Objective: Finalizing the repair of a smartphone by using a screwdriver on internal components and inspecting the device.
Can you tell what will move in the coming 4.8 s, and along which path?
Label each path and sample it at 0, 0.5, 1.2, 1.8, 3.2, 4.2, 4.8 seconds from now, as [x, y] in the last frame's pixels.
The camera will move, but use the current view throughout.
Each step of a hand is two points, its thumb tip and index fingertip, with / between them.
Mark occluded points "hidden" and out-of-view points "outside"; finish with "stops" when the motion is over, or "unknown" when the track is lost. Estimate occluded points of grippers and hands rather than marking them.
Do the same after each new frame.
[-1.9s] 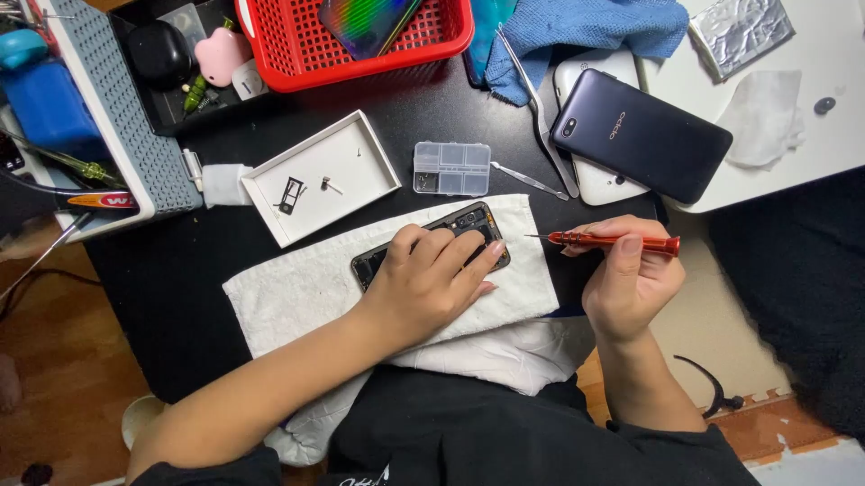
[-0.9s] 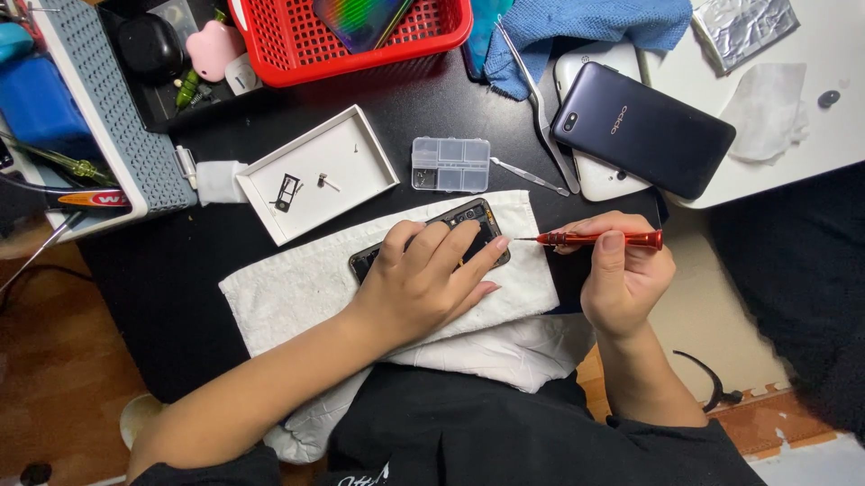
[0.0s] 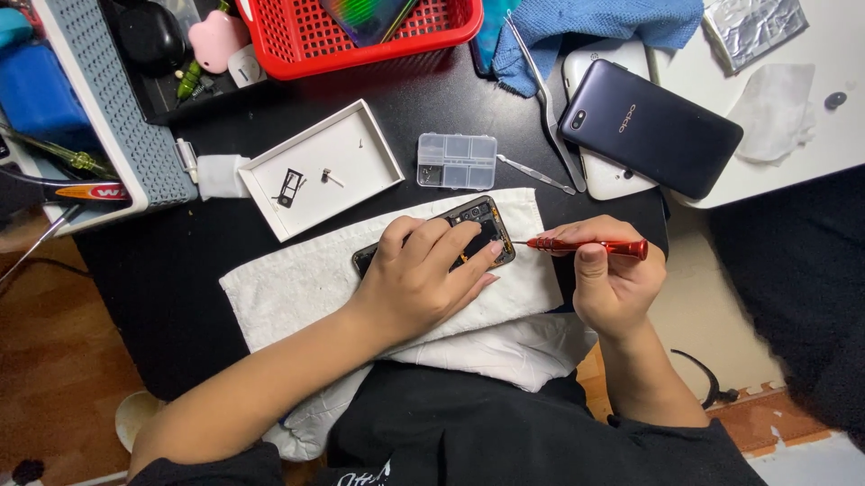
red precision screwdriver: [581, 246] [570, 254] [569, 248] [563, 248] [520, 255] [531, 259] [532, 252]
left hand: [495, 274]/[497, 245] [495, 271]/[496, 245] [488, 271]/[490, 245] [489, 268]/[493, 245] [483, 272]/[485, 254] [481, 269]/[486, 249] [404, 217]/[414, 197]
right hand: [594, 242]/[571, 241] [541, 253]/[548, 240] [547, 248]/[564, 232] [538, 249]/[561, 233] [546, 249]/[525, 209] [504, 263]/[535, 215] [548, 248]/[541, 199]

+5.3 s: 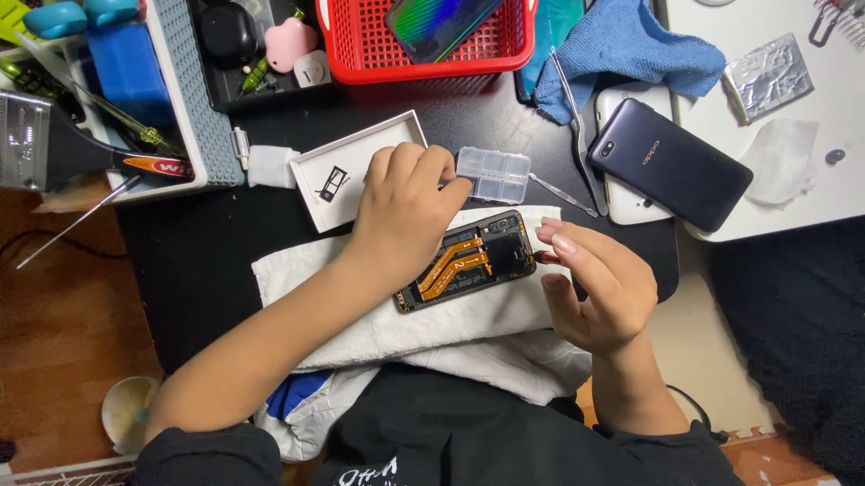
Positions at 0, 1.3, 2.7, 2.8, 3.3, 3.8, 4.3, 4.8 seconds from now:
left hand: [439, 190]/[454, 192] [463, 198]/[457, 198] [461, 198]/[456, 198] [460, 197]/[455, 198] [462, 199]/[457, 195] [458, 196]/[455, 197] [458, 195]/[451, 200] [465, 202]/[457, 203]
right hand: [544, 271]/[548, 239] [554, 277]/[558, 246] [556, 278]/[559, 251] [556, 278]/[559, 251] [555, 280]/[559, 254] [551, 281]/[556, 254] [553, 283]/[559, 256] [570, 265]/[591, 235]

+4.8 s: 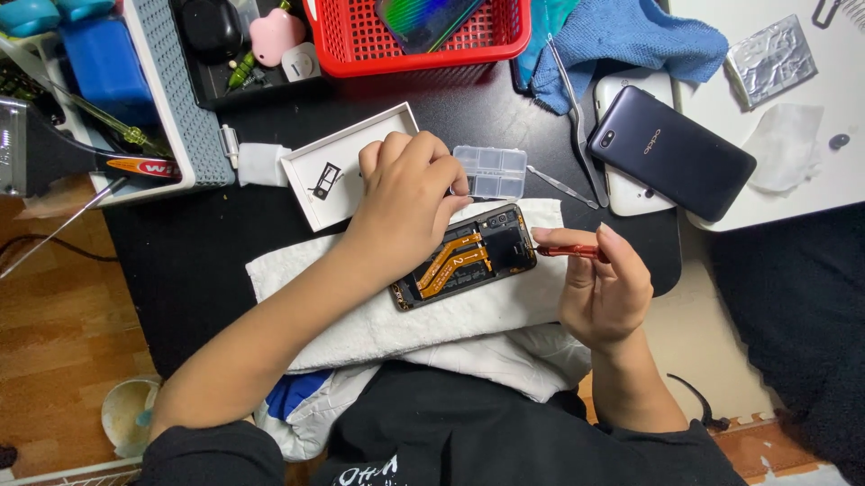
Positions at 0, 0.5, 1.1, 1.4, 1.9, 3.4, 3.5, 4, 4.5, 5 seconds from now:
red precision screwdriver: [569, 251] [569, 256] [615, 227] [609, 232] [603, 231] [535, 237] [533, 236] [530, 236] [512, 244] [487, 252]
left hand: [462, 197]/[454, 198] [485, 259]/[472, 261] [474, 264]/[470, 265] [482, 245]/[478, 247] [472, 254]/[480, 242] [469, 271]/[469, 252] stops
right hand: [571, 259]/[593, 228] [566, 256]/[585, 233] [644, 212]/[668, 176] [632, 217]/[656, 178] [626, 217]/[647, 178] [543, 240]/[567, 215] [540, 239]/[564, 211] [536, 239]/[559, 210] [514, 247]/[529, 221] [494, 261]/[491, 250]

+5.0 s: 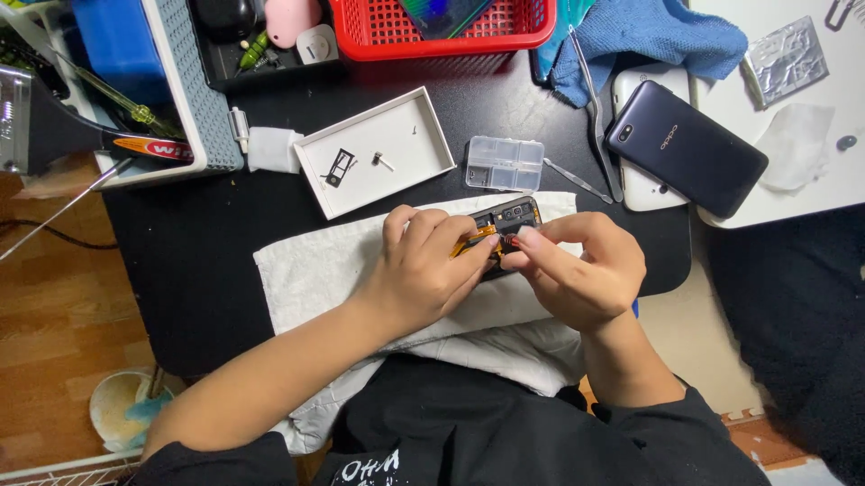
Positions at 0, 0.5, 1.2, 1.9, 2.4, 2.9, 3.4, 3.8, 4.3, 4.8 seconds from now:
red precision screwdriver: [515, 242] [519, 235] [538, 233] [522, 231] [520, 234] [519, 236] [527, 230] [584, 210] [590, 212] [618, 214]
left hand: [491, 260]/[491, 244] [492, 256]/[492, 244] [494, 251]/[495, 238] [491, 246]/[492, 237] [490, 247]/[494, 238] [488, 249]/[491, 240] [487, 245]/[487, 232] [469, 185]/[474, 185] [473, 184]/[473, 190] [503, 215]/[494, 215]
right hand: [520, 251]/[519, 239] [519, 247]/[513, 214] [516, 230]/[508, 227] [527, 231]/[517, 201] [513, 235]/[520, 220] [509, 243]/[518, 215] [516, 235]/[521, 205] [595, 207]/[634, 166] [603, 203]/[642, 164] [642, 206]/[687, 168]

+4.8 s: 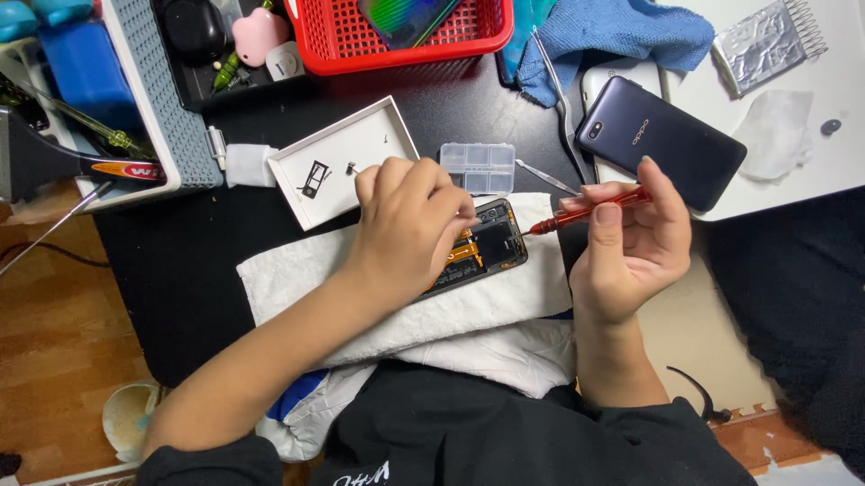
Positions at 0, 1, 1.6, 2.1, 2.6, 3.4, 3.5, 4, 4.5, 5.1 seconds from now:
red precision screwdriver: [582, 212] [615, 223] [610, 223] [580, 244] [500, 264] [460, 273] [442, 286] [403, 300] stops
left hand: [470, 218]/[459, 219] [483, 244]/[473, 250] [441, 258]/[434, 258] [345, 300]/[333, 303] [389, 293]/[380, 301] [375, 329]/[369, 304] [371, 330]/[365, 309] [367, 324]/[367, 311] stops
right hand: [606, 203]/[647, 163] [642, 208]/[676, 178] [635, 207]/[666, 173] [599, 235]/[660, 185] [512, 258]/[543, 205] [463, 274]/[493, 221] [447, 285]/[473, 238] [420, 298]/[428, 266] [422, 298]/[429, 268] [408, 303]/[416, 274]

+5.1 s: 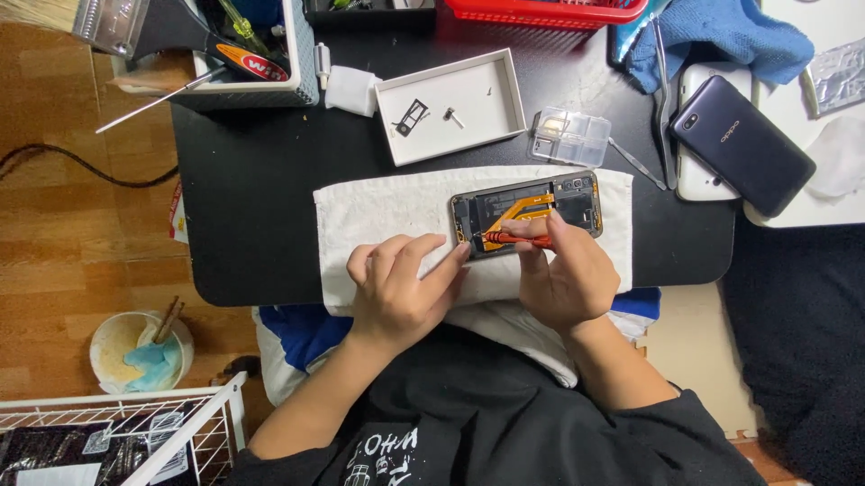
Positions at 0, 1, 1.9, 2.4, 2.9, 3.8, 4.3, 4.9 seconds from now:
red precision screwdriver: [516, 240] [486, 246] [487, 232] [485, 229] [487, 237] [500, 270] [499, 270] [535, 264]
left hand: [461, 263]/[465, 250] [461, 272]/[474, 248] [461, 269]/[468, 251] [459, 266]/[473, 248] [460, 270]/[473, 252] [522, 138]/[524, 153] [534, 141]/[536, 151] [531, 164]/[526, 160]
right hand: [521, 244]/[544, 213] [466, 245]/[455, 218] [491, 222]/[469, 192] [497, 218]/[472, 181] [487, 231]/[471, 221] [480, 283]/[490, 258] [482, 288]/[491, 262] [511, 266]/[531, 232]

